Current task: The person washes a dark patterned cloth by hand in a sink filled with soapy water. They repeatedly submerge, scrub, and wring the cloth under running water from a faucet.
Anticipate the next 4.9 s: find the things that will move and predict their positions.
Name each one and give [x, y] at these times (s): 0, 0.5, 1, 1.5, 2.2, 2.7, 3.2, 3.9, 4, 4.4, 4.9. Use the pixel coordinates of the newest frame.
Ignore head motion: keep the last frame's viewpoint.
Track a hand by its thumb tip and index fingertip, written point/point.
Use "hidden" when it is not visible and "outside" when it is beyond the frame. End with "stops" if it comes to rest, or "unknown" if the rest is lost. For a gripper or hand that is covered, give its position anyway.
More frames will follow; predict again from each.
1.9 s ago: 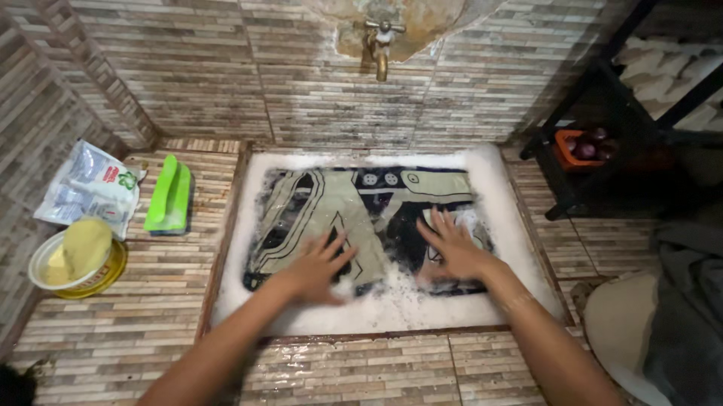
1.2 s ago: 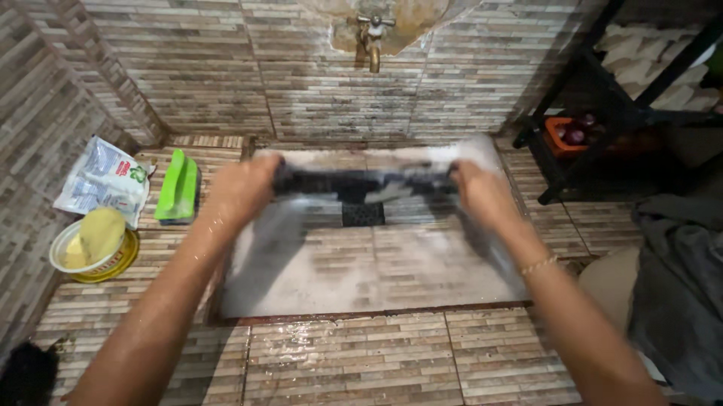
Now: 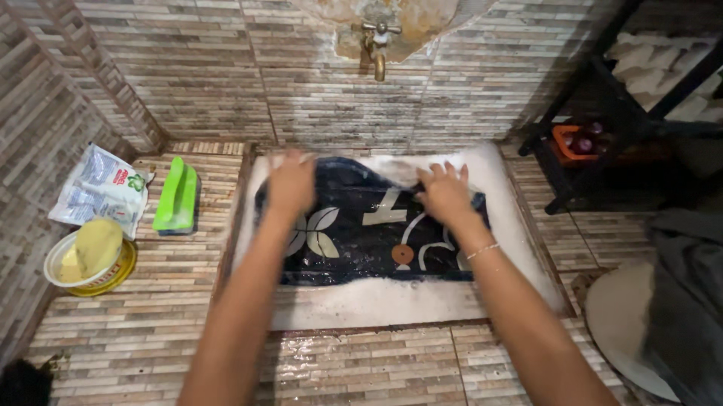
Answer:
metal faucet handle: [381, 28] [381, 28] [365, 29] [377, 31] [381, 28] [378, 26] [376, 38] stops
left hand: [309, 176]/[312, 160] [356, 210]/[342, 182] [356, 211]/[343, 183] [356, 212]/[341, 185] [356, 212]/[342, 185] [356, 212]/[341, 184] [352, 211]/[351, 192] [407, 211]/[396, 187] [412, 209]/[404, 184] [304, 184]/[279, 166] [412, 202]/[402, 176]
right hand: [420, 197]/[421, 171] [399, 217]/[407, 192] [332, 33]/outside [358, 10]/[377, 48] outside/[387, 42] outside/[396, 38] [341, 183]/[344, 157] [418, 190]/[439, 172] stops

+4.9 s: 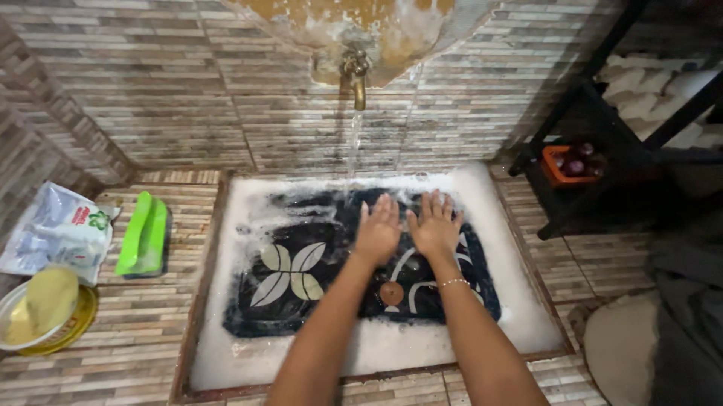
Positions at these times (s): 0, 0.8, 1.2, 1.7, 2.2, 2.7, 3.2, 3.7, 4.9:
dark patterned cloth shorts: [364, 259] [366, 254] [371, 257] [367, 256] [372, 257] [368, 255] [367, 258] [367, 264] [358, 224]
left hand: [403, 224]/[392, 196] [291, 213]/[276, 196] [288, 217]/[281, 199] [287, 216]/[280, 198] [291, 215]/[283, 197] [291, 218]/[283, 200] [305, 226]/[283, 204] [304, 248]/[283, 226] [255, 243]/[260, 232]
right hand: [409, 213]/[428, 191] [333, 225]/[346, 203] [332, 270]/[328, 243] [362, 257]/[385, 217] [343, 334]/[319, 308] [394, 198]/[417, 189] [346, 221]/[362, 186] [426, 238]/[433, 196] [460, 244]/[446, 228]

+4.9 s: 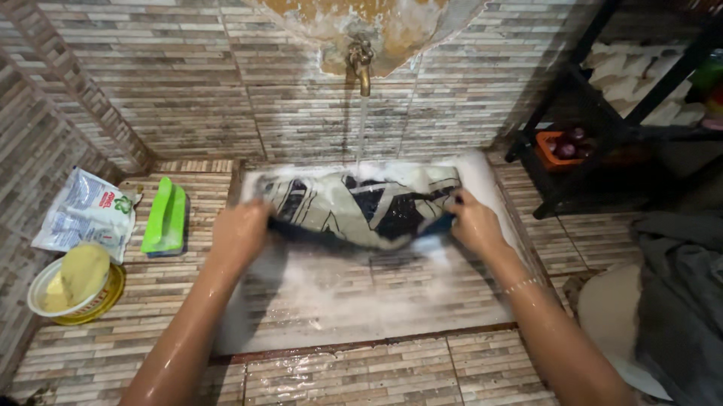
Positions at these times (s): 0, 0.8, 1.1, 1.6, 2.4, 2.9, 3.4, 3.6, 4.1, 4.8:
dark patterned cloth shorts: [361, 209] [368, 246] [363, 246] [366, 244] [365, 249] [368, 250] [369, 266] [364, 225] [364, 165] [369, 240]
left hand: [266, 228]/[270, 218] [360, 232]/[344, 202] [355, 225]/[355, 207] [331, 219]/[309, 188] [378, 213]/[370, 192] [322, 227]/[300, 193] [308, 247]/[306, 226] [296, 206]/[301, 181] [278, 156]/[280, 149] [326, 266]/[305, 256]
right hand: [457, 225]/[444, 211] [383, 228]/[394, 198] [395, 218]/[406, 196] [319, 201]/[329, 190] [381, 215]/[384, 192] [398, 215]/[416, 186] [430, 247]/[422, 214] [445, 197]/[440, 171] [450, 156]/[439, 145] [429, 246]/[426, 233]

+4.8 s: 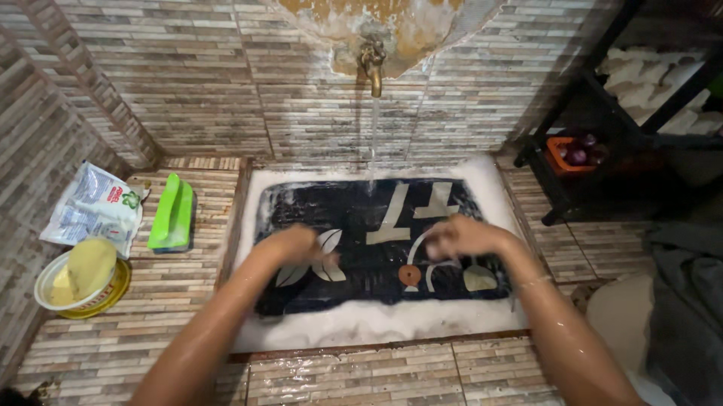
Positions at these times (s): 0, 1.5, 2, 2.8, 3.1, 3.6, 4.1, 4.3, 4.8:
dark patterned cloth shorts: [375, 241] [375, 239] [375, 237] [375, 239] [373, 242] [380, 243] [375, 238] [375, 240] [372, 205]
left hand: [331, 266]/[311, 256] [347, 209]/[336, 191] [321, 200]/[308, 186] [351, 202]/[333, 176] [304, 202]/[276, 185] [304, 205]/[280, 188] [314, 220]/[287, 192] [309, 241]/[293, 222] [291, 187]/[284, 151]
right hand: [436, 250]/[433, 236] [378, 182]/[390, 166] [378, 209]/[380, 188] [431, 208]/[444, 187] [427, 207]/[442, 187] [308, 258]/[308, 228] [427, 209]/[441, 174] [428, 212]/[435, 183] [458, 165]/[456, 146]

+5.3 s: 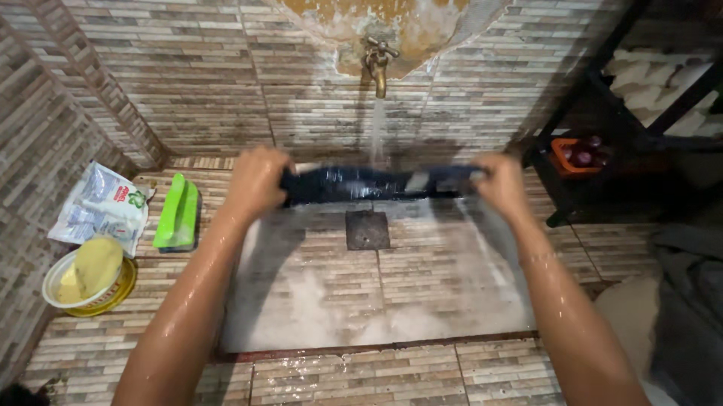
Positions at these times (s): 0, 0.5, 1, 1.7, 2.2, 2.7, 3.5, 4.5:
dark patterned cloth shorts: [378, 184] [372, 249] [371, 247] [368, 270] [374, 248] [371, 243] [375, 228] [376, 226]
left hand: [282, 186]/[289, 172] [301, 278]/[297, 275] [356, 227]/[341, 195] [345, 254]/[343, 249] [358, 249]/[349, 218] [346, 205]/[339, 194] [283, 191]/[277, 181] [301, 267]/[309, 254]
right hand: [474, 176]/[468, 165] [470, 283]/[461, 272] [405, 238]/[419, 201] [402, 264]/[414, 233] [381, 238]/[396, 201] [404, 209]/[417, 207] [460, 187]/[452, 181] [477, 278]/[476, 256]

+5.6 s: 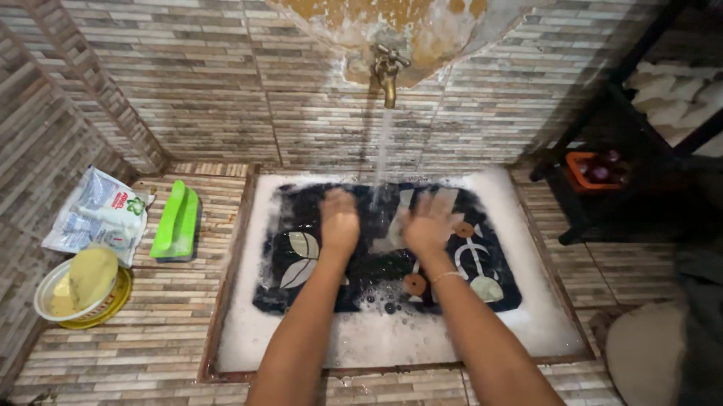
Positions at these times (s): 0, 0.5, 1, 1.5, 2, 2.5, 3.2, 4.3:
dark patterned cloth shorts: [384, 245] [389, 242] [396, 245] [384, 256] [384, 247] [380, 150] [384, 234] [384, 250]
left hand: [349, 210]/[340, 192] [326, 205]/[291, 185] [324, 210]/[294, 187] [332, 226]/[309, 196] [323, 219]/[315, 200] [301, 155]/[298, 135] [318, 282]/[318, 255] [379, 227]/[369, 199]
right hand: [406, 210]/[428, 194] [435, 210]/[454, 191] [367, 217]/[370, 195] [430, 244]/[448, 204] [444, 221]/[443, 197] [478, 164]/[485, 151] [454, 295]/[462, 273] [386, 234]/[399, 205]

